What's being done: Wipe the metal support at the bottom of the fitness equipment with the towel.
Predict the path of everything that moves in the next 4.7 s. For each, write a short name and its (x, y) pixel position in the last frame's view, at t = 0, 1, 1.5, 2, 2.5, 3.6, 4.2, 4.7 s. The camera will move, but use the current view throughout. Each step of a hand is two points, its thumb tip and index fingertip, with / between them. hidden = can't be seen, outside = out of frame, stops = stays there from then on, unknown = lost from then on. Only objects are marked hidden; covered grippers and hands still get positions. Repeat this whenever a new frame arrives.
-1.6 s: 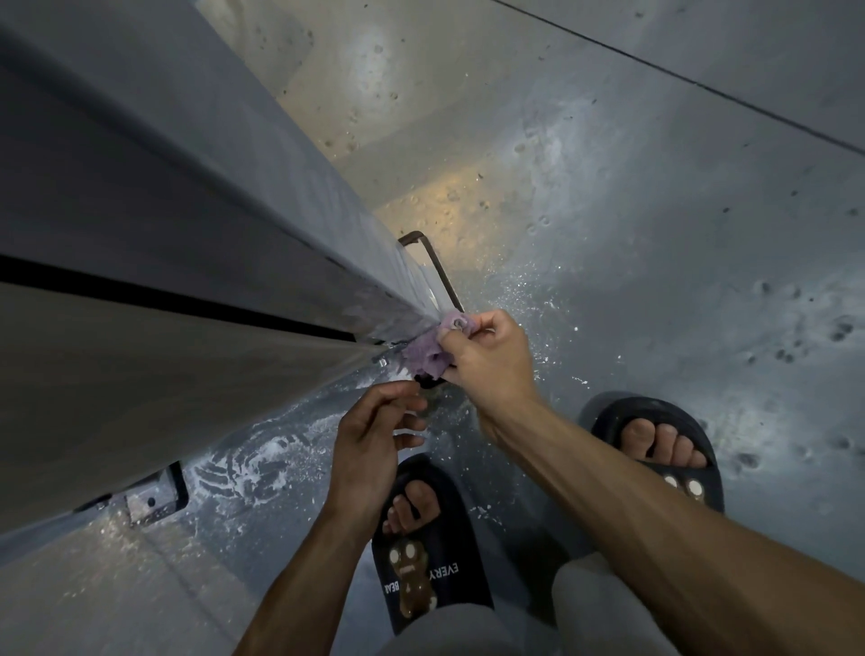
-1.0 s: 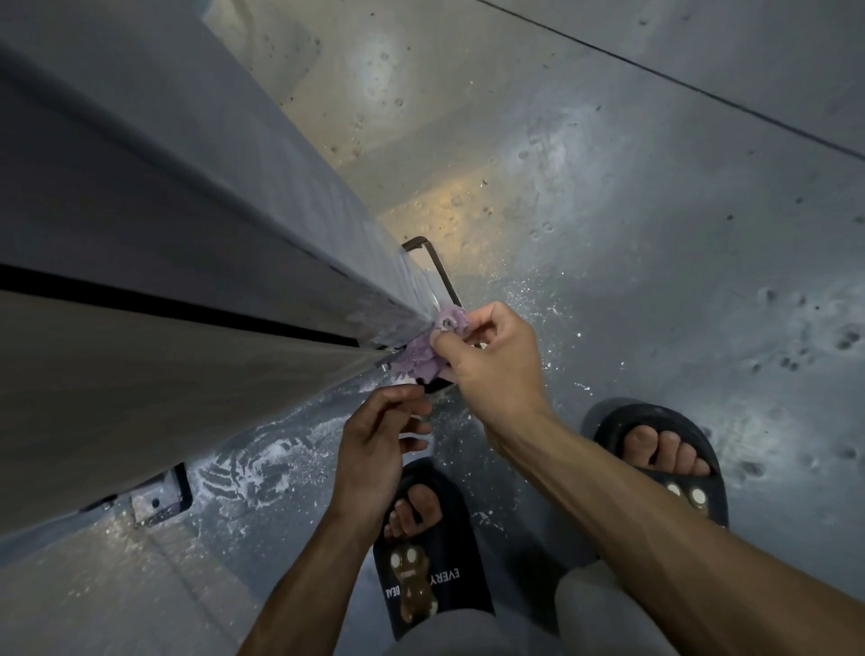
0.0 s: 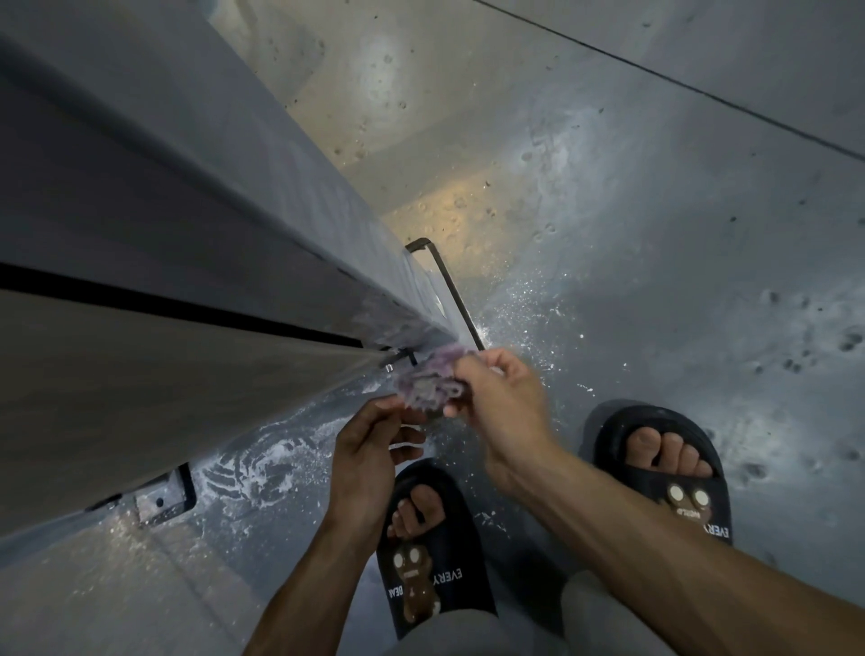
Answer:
small purple towel: (432, 380) (399, 387) (425, 396) (435, 348) (428, 353) (434, 345) (431, 350) (405, 348)
left hand: (395, 418)/(415, 407) (402, 417)/(421, 411) (400, 427)/(418, 417) (399, 423)/(419, 408) (408, 422)/(431, 407) (408, 414)/(424, 400) (400, 406)/(413, 388) (397, 406)/(411, 391)
right hand: (449, 369)/(458, 369) (416, 369)/(426, 367) (435, 383)/(444, 378) (439, 341)/(453, 338) (429, 359)/(452, 349) (433, 341)/(452, 340) (435, 336)/(451, 338) (417, 344)/(440, 344)

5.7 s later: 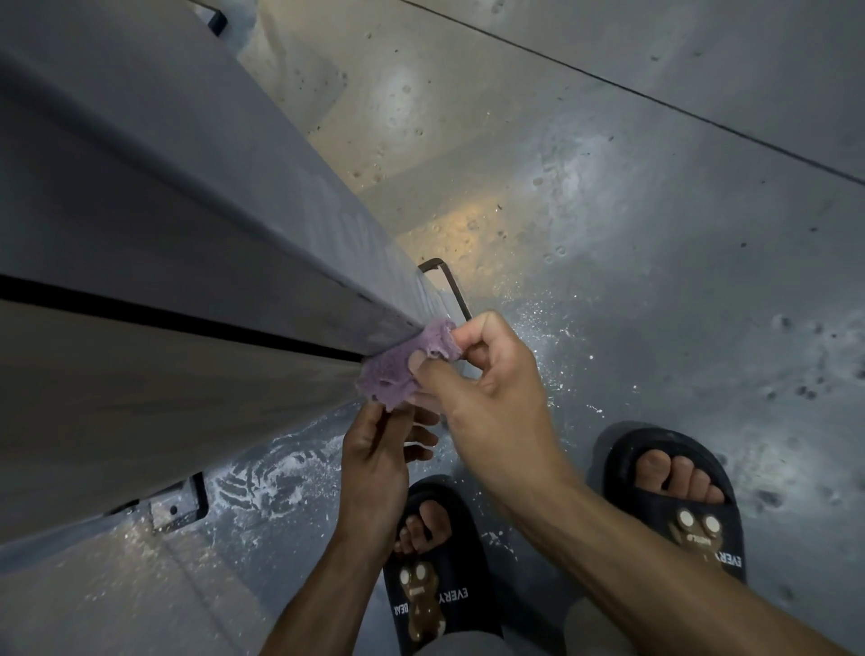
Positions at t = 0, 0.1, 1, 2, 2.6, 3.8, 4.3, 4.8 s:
small purple towel: (403, 365) (401, 366) (413, 369) (370, 362) (385, 378) (347, 366) (317, 357) (212, 347)
left hand: (405, 408)/(421, 402) (406, 408)/(422, 402) (349, 424)/(364, 404) (322, 451)/(310, 400) (323, 448)/(306, 388) (304, 436)/(299, 366) (199, 448)/(202, 371) outside
right hand: (419, 354)/(441, 358) (419, 358)/(444, 362) (418, 360)/(443, 364) (383, 358)/(420, 362) (389, 356)/(419, 368) (359, 335)/(391, 344) (314, 341)/(366, 343) (240, 311)/(287, 304)

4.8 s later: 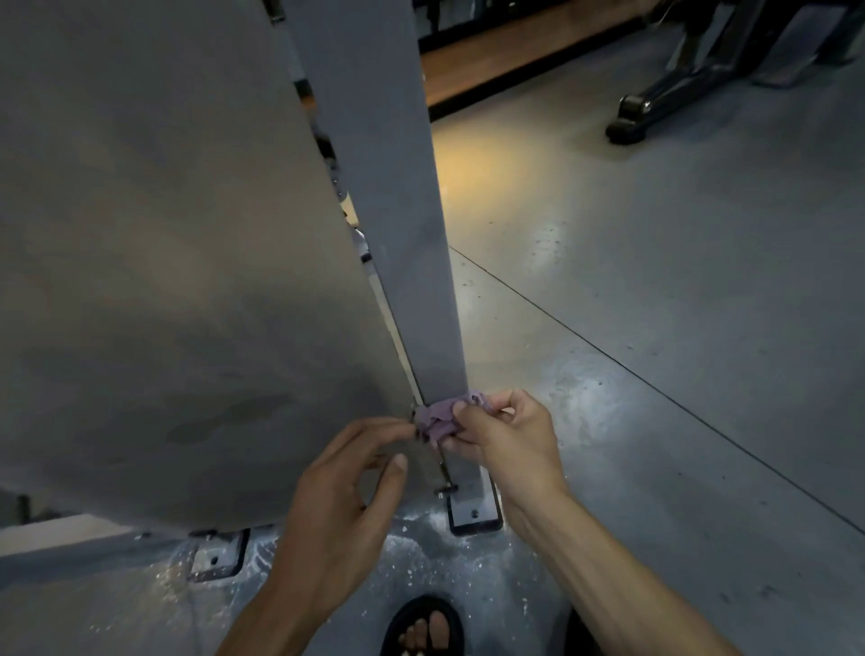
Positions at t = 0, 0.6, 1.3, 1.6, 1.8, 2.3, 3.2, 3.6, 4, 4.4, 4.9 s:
small purple towel: (447, 417) (434, 395) (411, 333) (396, 276) (381, 245) (383, 168) outside outside outside hidden outside
left hand: (396, 455)/(420, 435) (342, 386)/(376, 346) (263, 262)/(287, 192) (252, 278)/(269, 200) (251, 275)/(266, 199) (252, 265)/(260, 135) (204, 181)/outside (171, 160)/outside (196, 169)/outside (202, 175)/outside unknown
right hand: (457, 409)/(476, 410) (441, 384)/(468, 381) (421, 318)/(426, 332) (407, 267)/(421, 272) (401, 221)/(414, 227) (393, 146)/(411, 174) outside unknown

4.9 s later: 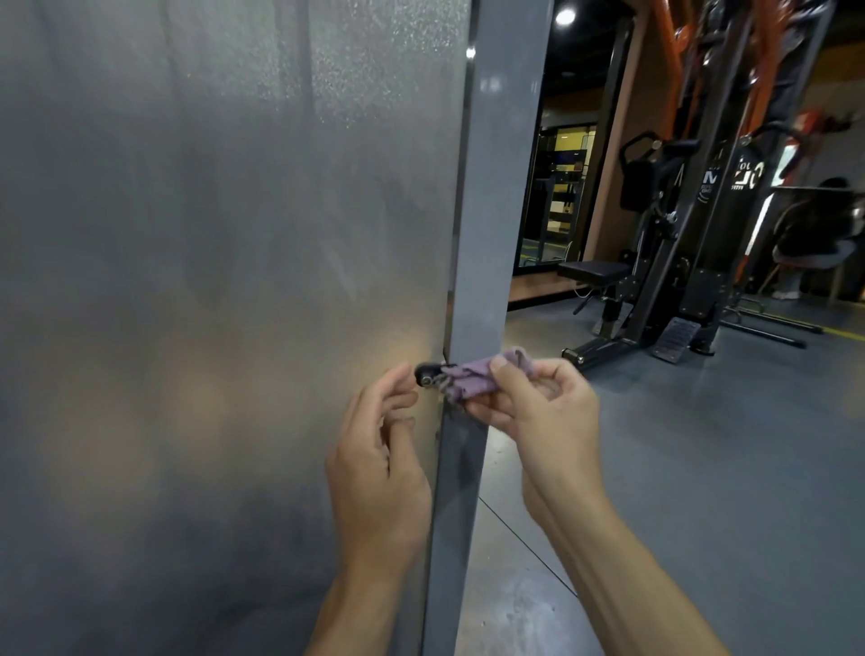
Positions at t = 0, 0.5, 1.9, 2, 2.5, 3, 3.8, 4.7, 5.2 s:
small purple towel: (482, 375) (477, 340) (478, 349) (479, 359) (483, 331) (538, 339) outside outside outside
left hand: (389, 418)/(412, 362) (410, 398)/(430, 348) (416, 409)/(443, 355) (417, 408)/(442, 353) (419, 391)/(447, 328) (432, 406)/(454, 376) outside outside outside
right hand: (496, 358)/(512, 369) (495, 323)/(507, 333) (487, 343)/(502, 360) (488, 350)/(502, 368) (491, 321)/(506, 339) (554, 333)/(558, 327) outside outside outside

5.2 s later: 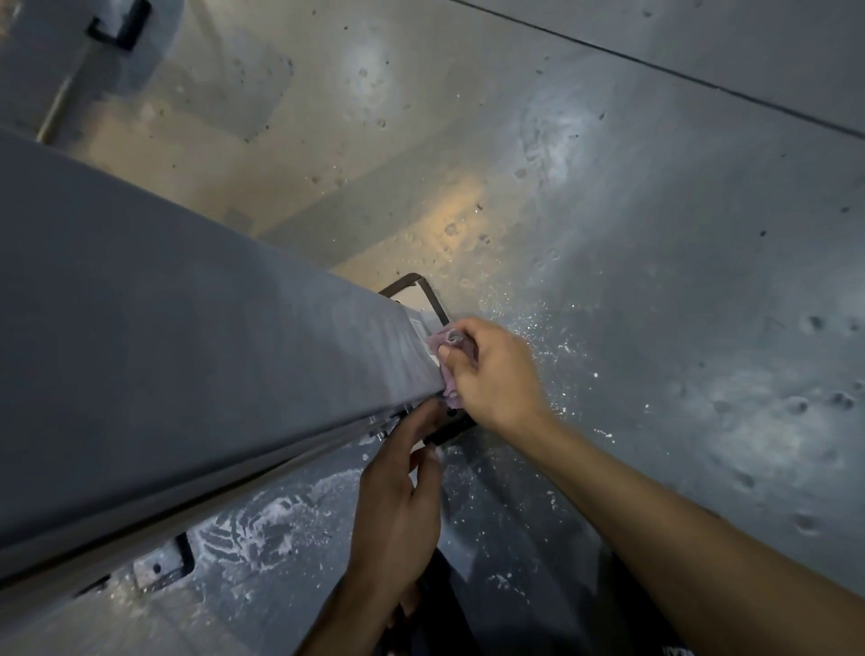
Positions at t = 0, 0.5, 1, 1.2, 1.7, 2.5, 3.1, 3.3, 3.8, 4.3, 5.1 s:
small purple towel: (447, 360) (447, 373) (442, 365) (436, 368) (436, 365) (415, 382) (403, 403) (356, 410) (268, 438) (299, 436) hidden
left hand: (429, 446)/(446, 395) (420, 455)/(446, 397) (424, 455)/(452, 406) (420, 458)/(451, 413) (410, 461)/(437, 409) (393, 474)/(422, 417) (362, 482)/(390, 435) (366, 492)/(398, 469) (353, 505)/(383, 511) (300, 532)/(321, 478) (261, 565)/(267, 523)
right hand: (446, 345)/(439, 343) (446, 356)/(439, 349) (441, 344)/(431, 343) (436, 350)/(425, 345) (433, 344)/(426, 344) (408, 344)/(404, 348) (402, 353)/(392, 366) (351, 350)/(348, 375) (258, 342)/(269, 401) (267, 348)/(258, 369) unknown

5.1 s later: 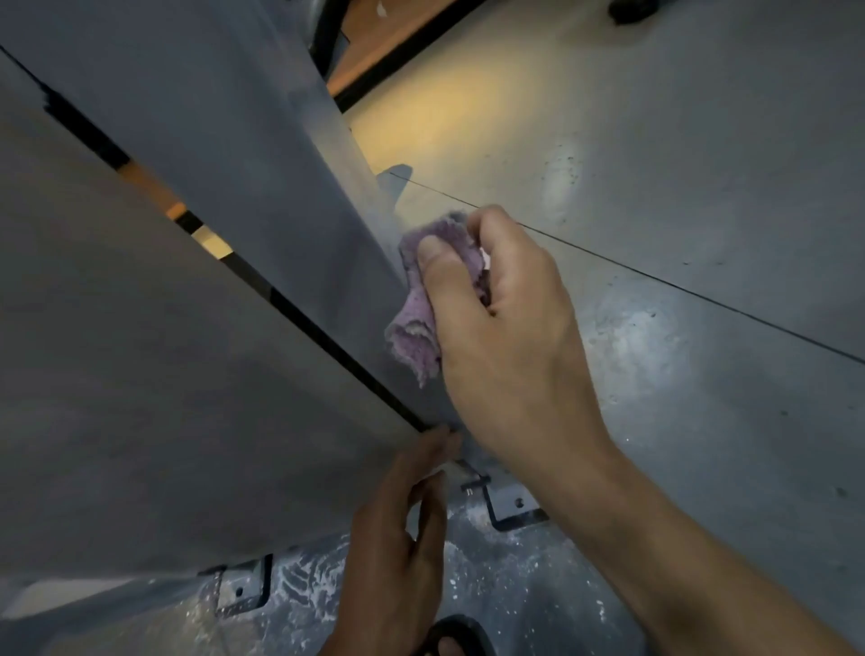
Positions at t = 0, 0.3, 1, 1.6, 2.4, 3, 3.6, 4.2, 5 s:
small purple towel: (430, 295) (426, 311) (476, 381) (539, 467) (514, 421) (519, 425) (506, 413) (507, 396) (488, 374)
left hand: (430, 480)/(455, 440) (424, 478)/(441, 416) (471, 477)/(488, 411) (485, 493)/(513, 462) (504, 482)/(531, 458) (498, 484)/(527, 459) (498, 485)/(527, 460) (497, 485)/(524, 461) (489, 481)/(514, 457)
right hand: (438, 245)/(425, 282) (440, 260)/(432, 301) (482, 338)/(470, 362) (539, 440)/(537, 452) (518, 406)/(514, 414) (521, 412)/(519, 416) (510, 399)/(499, 409) (505, 383)/(504, 396) (493, 354)/(486, 366)

